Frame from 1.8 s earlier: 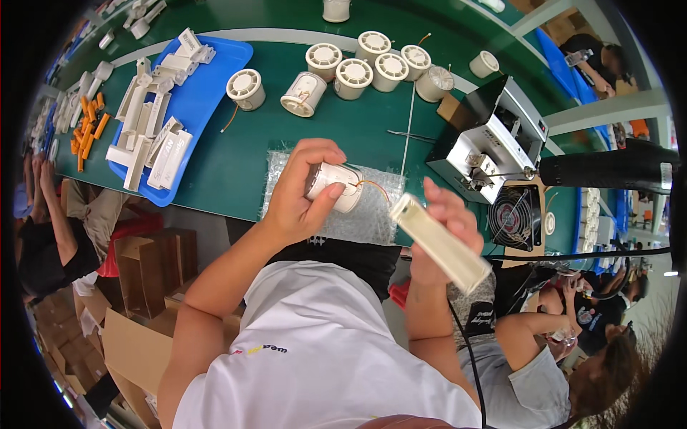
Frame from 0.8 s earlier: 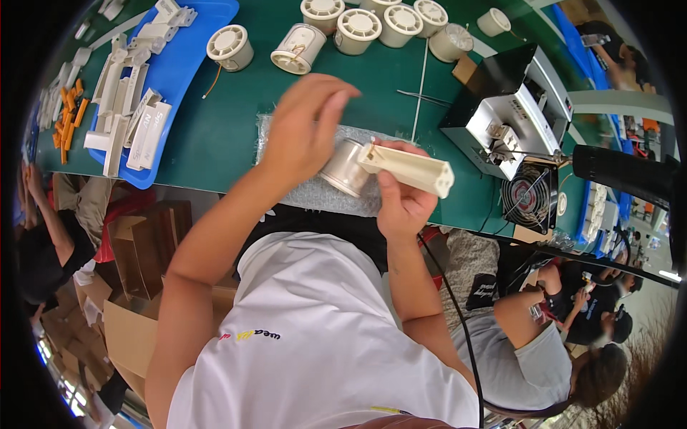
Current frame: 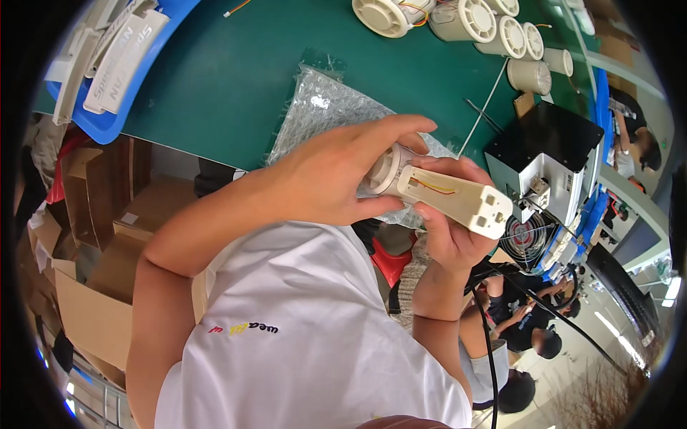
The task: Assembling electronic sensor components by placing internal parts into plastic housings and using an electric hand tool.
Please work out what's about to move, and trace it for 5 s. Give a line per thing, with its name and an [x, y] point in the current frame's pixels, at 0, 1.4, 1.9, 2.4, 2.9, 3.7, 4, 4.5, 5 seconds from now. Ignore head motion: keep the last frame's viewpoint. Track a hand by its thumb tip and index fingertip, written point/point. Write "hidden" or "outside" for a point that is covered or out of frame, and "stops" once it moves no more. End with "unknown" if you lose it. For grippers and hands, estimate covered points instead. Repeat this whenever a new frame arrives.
white cylindrical fan head with wire: [389, 172] [370, 165] [338, 102] [336, 108] [357, 125] [372, 202] [385, 167] [372, 169] [379, 172]
white plastic handle housing: [453, 198] [513, 160] hidden hidden hidden hidden hidden hidden hidden
white plastic handle housing: hidden hidden hidden hidden hidden [473, 167] [463, 184] [431, 164] [425, 169]
left hand: [391, 206]/[430, 132] [407, 159]/[418, 143] [342, 73]/[341, 74] [335, 82]/[340, 78] [358, 104]/[361, 97] [391, 184]/[391, 180] [399, 187]/[419, 134] [388, 191]/[404, 140] [396, 196]/[406, 148]
right hand: [417, 200]/[451, 160] [496, 180]/[562, 97] unknown

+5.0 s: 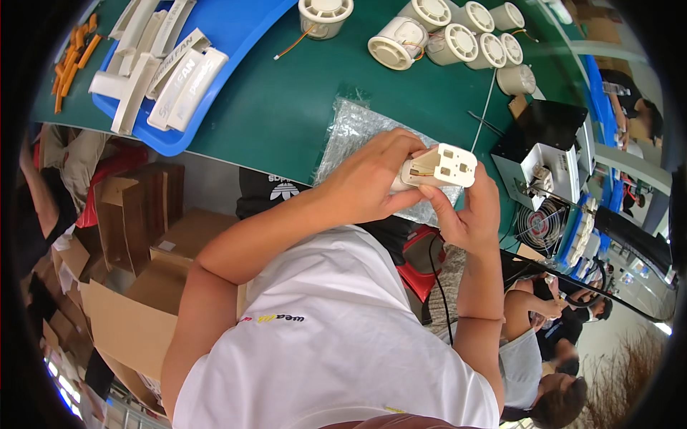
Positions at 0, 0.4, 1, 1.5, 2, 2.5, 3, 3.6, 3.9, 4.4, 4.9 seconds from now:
white cylindrical fan head with wire: [404, 178] [401, 177] [395, 181] [406, 184] [418, 179] [423, 184] [427, 185] [425, 183] [432, 186] stops
white plastic handle housing: [439, 167] [442, 172] [443, 177] [450, 181] [461, 176] [467, 194] [476, 197] [464, 180] [474, 183] [476, 190] [477, 200]
black electric screwdriver: [633, 238] [633, 238] [633, 238] [633, 238] [615, 238] [597, 242] [589, 237] [591, 239] [631, 220] [597, 266] [583, 258]
left hand: [420, 197]/[422, 155] [421, 199]/[421, 150] [417, 197]/[414, 150] [404, 162]/[403, 159] [417, 144]/[413, 144] [417, 154]/[414, 155] [426, 161]/[421, 157] [418, 149]/[419, 154] [430, 153]/[428, 158] [426, 157]/[424, 162] [429, 165]/[431, 166]
right hand: [425, 190]/[435, 151] [423, 194]/[439, 156] [421, 189]/[430, 159] [435, 196]/[445, 180] [646, 263]/[649, 257] [640, 288]/[637, 233] [633, 315]/[638, 234] [631, 332]/[647, 247] [659, 257]/[662, 257] [633, 310]/[649, 270] [620, 319]/[625, 247]

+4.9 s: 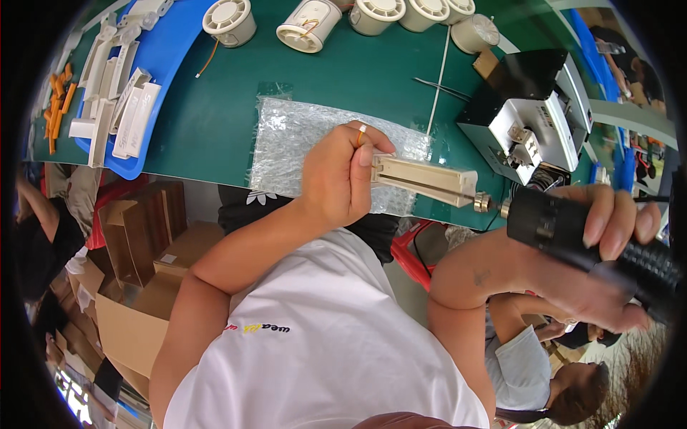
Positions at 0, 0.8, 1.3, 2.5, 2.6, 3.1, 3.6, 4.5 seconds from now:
white cylindrical fan head with wire: [375, 174] [387, 178] [384, 176] [379, 173] [378, 175] [375, 179] outside hidden
black electric screwdriver: [588, 245] [646, 185] [606, 266] [590, 254] [577, 261] [598, 253] [643, 183] [665, 212]
white plastic handle housing: hidden hidden hidden hidden hidden hidden [82, 80] [104, 62]
left hand: [366, 146]/[372, 147] [358, 141]/[360, 145] [369, 147]/[373, 149] [372, 152]/[374, 155] [370, 151]/[370, 154] [400, 203]/[409, 145] outside [105, 71]/[100, 67]

